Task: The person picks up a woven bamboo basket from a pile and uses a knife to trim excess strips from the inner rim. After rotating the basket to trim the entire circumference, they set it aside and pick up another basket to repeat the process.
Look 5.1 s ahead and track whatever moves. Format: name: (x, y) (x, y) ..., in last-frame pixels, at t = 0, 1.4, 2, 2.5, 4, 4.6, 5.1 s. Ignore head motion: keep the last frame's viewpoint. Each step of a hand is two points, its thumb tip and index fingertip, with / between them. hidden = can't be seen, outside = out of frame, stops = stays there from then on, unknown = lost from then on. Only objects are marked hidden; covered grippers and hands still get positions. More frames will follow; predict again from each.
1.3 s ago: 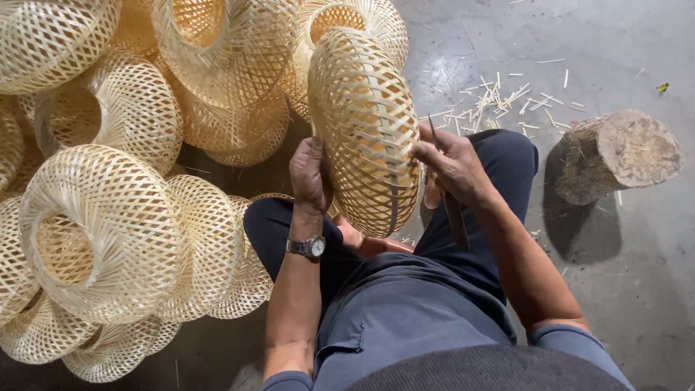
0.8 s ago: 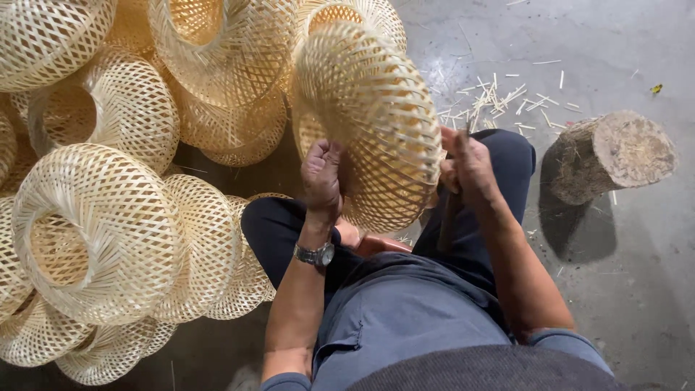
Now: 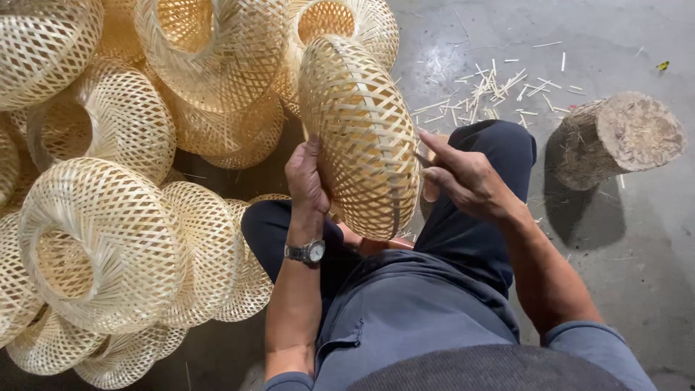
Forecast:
round woven bamboo basket: (361, 136) (364, 148) (366, 131) (354, 127) (343, 130) (339, 94) (334, 124)
long-handled knife: (462, 185) (482, 130) (458, 200) (451, 198) (466, 196) (437, 196) (454, 178)
left hand: (310, 138)/(322, 140) (310, 140)/(329, 140) (313, 137)/(327, 137) (309, 136)/(319, 137) (337, 139)/(337, 141) (315, 107)/(310, 99) (325, 112)/(315, 111)
right hand: (432, 167)/(425, 128) (455, 111)/(457, 82) (439, 142)/(426, 137) (421, 175)/(421, 134) (449, 152)/(447, 130) (413, 173)/(418, 146) (406, 153)/(414, 131)

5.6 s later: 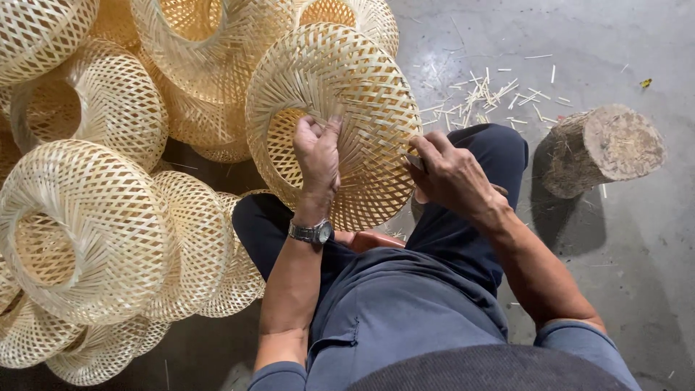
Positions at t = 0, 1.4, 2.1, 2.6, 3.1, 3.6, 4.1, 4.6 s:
round woven bamboo basket: (333, 127) (342, 143) (326, 136) (323, 125) (327, 135) (321, 131) (327, 137) (332, 139)
long-handled knife: (456, 177) (499, 148) (513, 157) (450, 186) (448, 185) (447, 181) (450, 181) (496, 148)
left hand: (335, 116)/(324, 113) (368, 132)/(353, 129) (363, 131)/(346, 121) (369, 127)/(346, 120) (367, 131)/(347, 127) (362, 131)/(342, 128) stops
right hand: (405, 167)/(412, 141) (412, 163)/(382, 152) (433, 126)/(424, 92) (394, 163)/(397, 115) (396, 158)/(388, 121) (392, 155)/(393, 111) (396, 155)/(387, 121) (460, 108)/(461, 79)

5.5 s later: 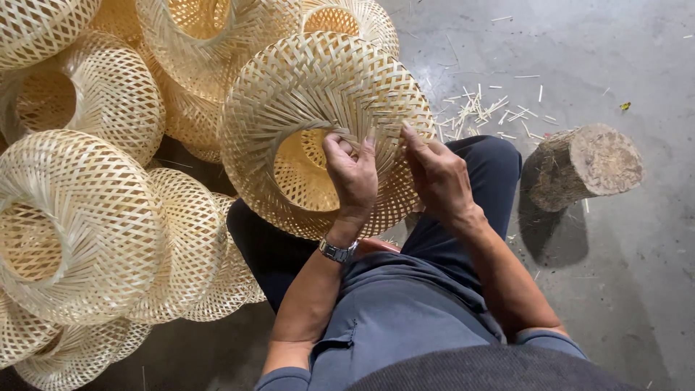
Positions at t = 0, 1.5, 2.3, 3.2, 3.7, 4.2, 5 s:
round woven bamboo basket: (328, 135) (330, 143) (334, 146) (330, 141) (340, 151) (347, 153) (329, 130)
long-handled knife: (445, 185) (485, 174) (500, 176) (472, 192) (482, 183) (497, 179) (461, 192)
left hand: (370, 136)/(351, 131) (373, 147)/(359, 137) (372, 150)/(359, 138) (378, 151)/(361, 141) (382, 157)/(368, 144) (380, 158)/(369, 146) (375, 159)/(359, 148)
right hand: (409, 152)/(406, 121) (414, 168)/(409, 127) (442, 145)/(439, 112) (410, 166)/(409, 124) (422, 174)/(411, 146) (442, 173)/(424, 150) (425, 164)/(438, 124)

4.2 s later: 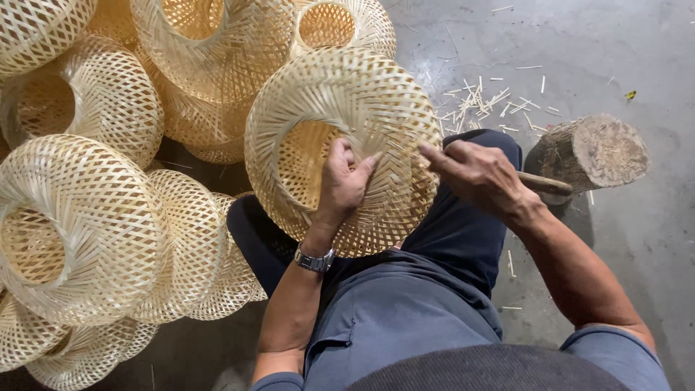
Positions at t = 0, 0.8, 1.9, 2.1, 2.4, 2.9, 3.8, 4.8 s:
round woven bamboo basket: (343, 152) (324, 130) (321, 142) (324, 134) (326, 128) (299, 114) (317, 123) (312, 120)
long-handled knife: (495, 174) (458, 188) (500, 160) (516, 165) (458, 183) (455, 180) stops
left hand: (376, 156)/(365, 144) (371, 157)/(354, 147) (350, 153)/(336, 148) (351, 153)/(335, 143) (358, 157)/(338, 147) (366, 167)/(343, 156) (354, 155)/(332, 144) (348, 161)/(327, 144)
right hand: (439, 169)/(421, 147) (421, 160)/(433, 120) (509, 102)/(518, 76) (505, 114)/(531, 80) (421, 158)/(440, 109) (414, 157)/(436, 108) (434, 141)/(439, 112) (411, 159)/(419, 108)

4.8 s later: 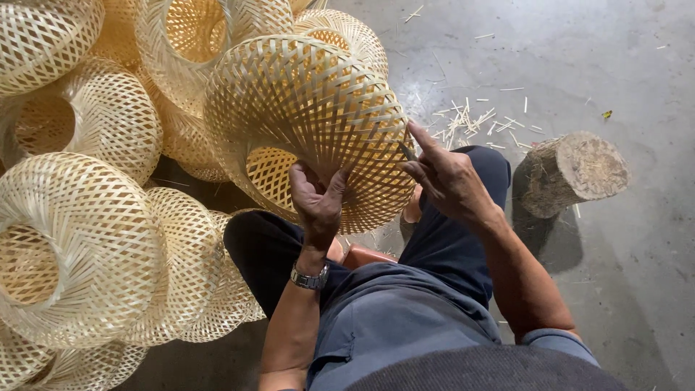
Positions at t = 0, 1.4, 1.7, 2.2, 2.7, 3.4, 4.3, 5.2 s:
round woven bamboo basket: (311, 134) (316, 126) (316, 119) (320, 133) (318, 135) (320, 134) stops
long-handled knife: (445, 187) (451, 202) (447, 201) (497, 164) (497, 156) (498, 174) (476, 179) (456, 182)
left hand: (345, 172)/(325, 157) (356, 150)/(340, 138) (336, 121)/(323, 114) (344, 110)/(329, 121) (345, 114)/(332, 119) (340, 119)/(331, 119) (346, 124)/(337, 124) (347, 135)/(340, 119)
right hand: (405, 169)/(411, 122) (430, 154)/(420, 148) (421, 154)/(418, 137) (417, 164)/(405, 129) (418, 158)/(383, 137) (469, 118)/(470, 96) (408, 175)/(392, 141) (412, 154)/(421, 138)

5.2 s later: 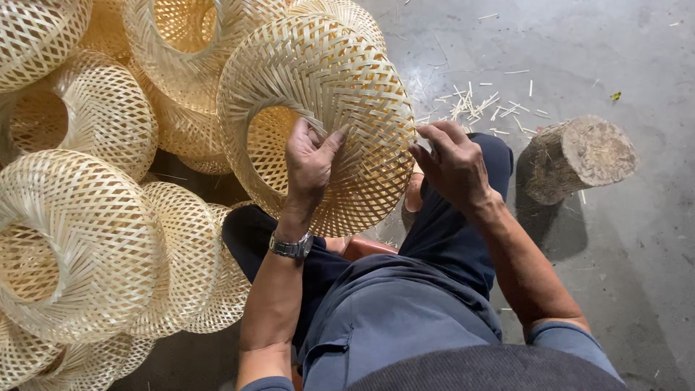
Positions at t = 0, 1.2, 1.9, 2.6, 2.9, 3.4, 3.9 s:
round woven bamboo basket: (316, 126) (324, 113) (299, 127) (298, 130) (298, 133) (302, 140) (300, 133)
long-handled knife: (456, 177) (446, 185) (426, 203) (444, 184) (445, 184) (445, 174) (450, 185)
left hand: (342, 130)/(335, 114) (331, 120)/(327, 122) (332, 118)/(322, 113) (331, 120)/(322, 114) (332, 120)/(323, 117) (331, 126)/(321, 119) (333, 126)/(323, 124)
right hand: (411, 149)/(419, 132) (422, 152)/(418, 141) (418, 167)/(403, 163) (389, 169)/(393, 128) (390, 169)/(380, 134) (434, 129)/(428, 108) (394, 168)/(398, 126)

